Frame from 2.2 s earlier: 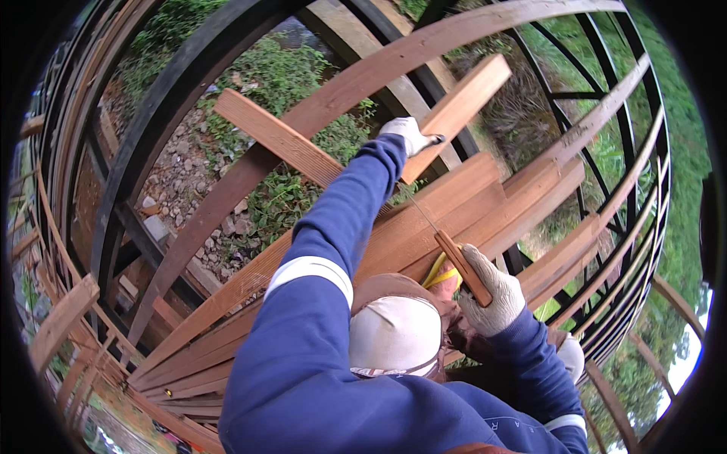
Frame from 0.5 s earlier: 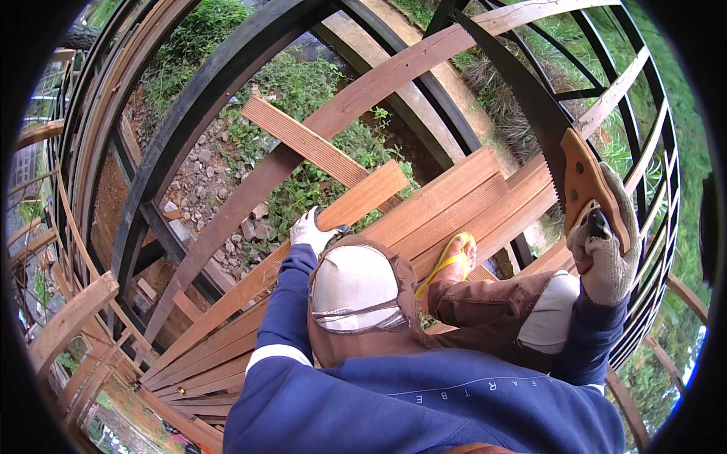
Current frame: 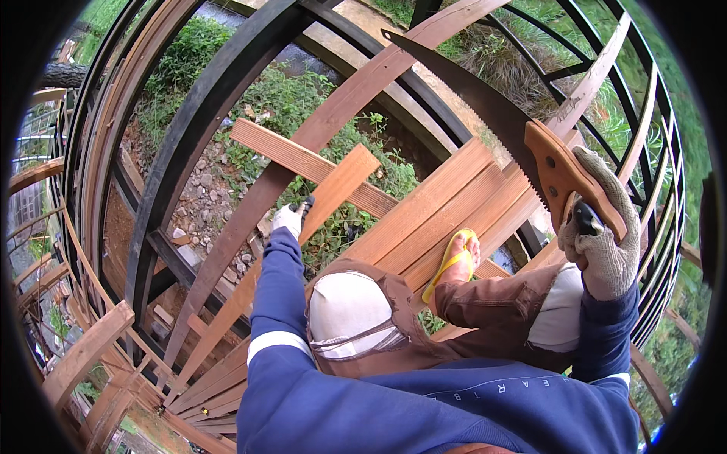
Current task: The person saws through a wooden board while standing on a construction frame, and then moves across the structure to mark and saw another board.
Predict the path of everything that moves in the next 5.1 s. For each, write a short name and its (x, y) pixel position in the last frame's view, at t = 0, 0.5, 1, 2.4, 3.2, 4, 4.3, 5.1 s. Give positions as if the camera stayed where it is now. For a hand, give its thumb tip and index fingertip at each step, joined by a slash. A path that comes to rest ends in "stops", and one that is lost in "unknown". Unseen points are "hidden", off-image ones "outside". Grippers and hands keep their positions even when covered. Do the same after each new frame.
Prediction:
hand saw with wooden handle: (517, 131) (498, 123) (500, 136) (464, 136) (432, 186) (431, 188) (434, 193) (434, 194)
long wooden board with white scribble: (247, 289) (248, 261) stops
long grooved wooden board: (358, 252) (369, 251) (333, 235) (305, 258) (284, 254) (283, 243) stops
left hand: (309, 201)/(294, 211) (369, 240)/(352, 232) (331, 208)/(331, 212) (332, 235)/(316, 240) (343, 192)/(337, 205) stops
right hand: (588, 216)/(582, 155) (571, 200)/(562, 145) (576, 212)/(562, 154) (537, 196)/(532, 143) (489, 240)/(485, 200) (494, 247)/(487, 205) (502, 264)/(496, 217) (497, 266)/(493, 215)

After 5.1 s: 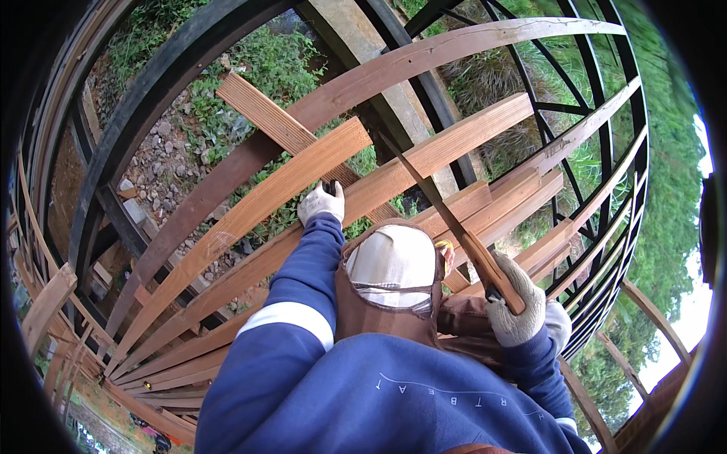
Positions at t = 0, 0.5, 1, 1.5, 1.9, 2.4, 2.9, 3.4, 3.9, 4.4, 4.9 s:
hand saw with wooden handle: (451, 221) (428, 192) (441, 211) (447, 218) (442, 210) (454, 226) (451, 223) (453, 225) (460, 236) stops
right hand: (493, 298)/(500, 255) (462, 252)/(470, 214) (485, 275)/(489, 235) (489, 282)/(492, 244) (485, 271)/(488, 233) (498, 293)/(501, 258) (493, 281)/(494, 246) (499, 293)/(504, 258) stops

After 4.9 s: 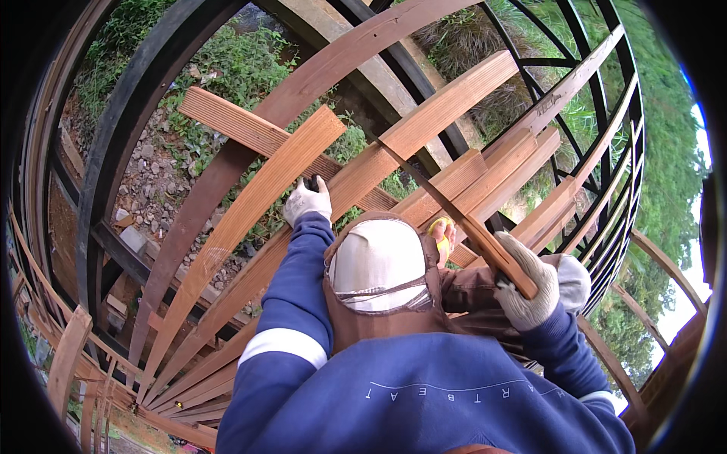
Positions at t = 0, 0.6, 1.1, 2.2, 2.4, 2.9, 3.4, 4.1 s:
hand saw with wooden handle: (457, 213) (455, 212) (457, 214) (415, 169) (409, 166) (408, 169) (413, 175) (461, 222)
long grooved wooden board: (274, 255) (278, 251) (281, 249) stops
right hand: (504, 282)/(503, 238) (502, 276)/(503, 235) (505, 274)/(503, 233) (458, 222)/(458, 188) (455, 218)/(455, 184) (451, 221)/(455, 189) (461, 229)/(462, 194) (511, 289)/(507, 247)

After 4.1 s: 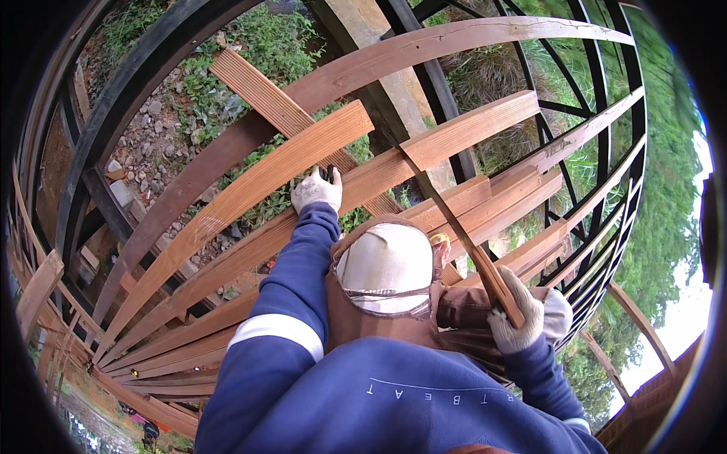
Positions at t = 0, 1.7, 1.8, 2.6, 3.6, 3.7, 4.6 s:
hand saw with wooden handle: (463, 238) (411, 156) (417, 169) (425, 179) (434, 190) (413, 152) (432, 189)
right hand: (500, 308)/(503, 269) (442, 213)/(448, 182) (451, 230)/(458, 196) (457, 238)/(462, 207) (459, 247)/(464, 216) (428, 193)/(435, 166) (468, 246)/(471, 217)

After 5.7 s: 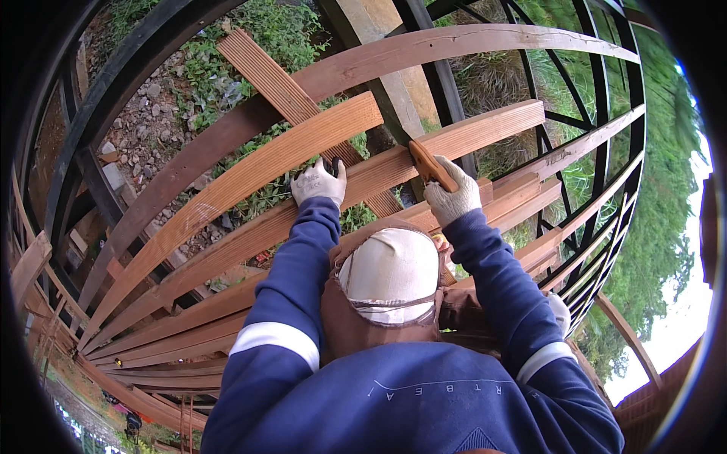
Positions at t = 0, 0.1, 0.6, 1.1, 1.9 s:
hand saw with wooden handle: (409, 142) (412, 154) (411, 155) (410, 157) (442, 207)
right hand: (433, 186)/(438, 163) (444, 205)/(447, 180) (441, 207)/(447, 179) (438, 210)/(443, 183) (476, 264)/(479, 232)

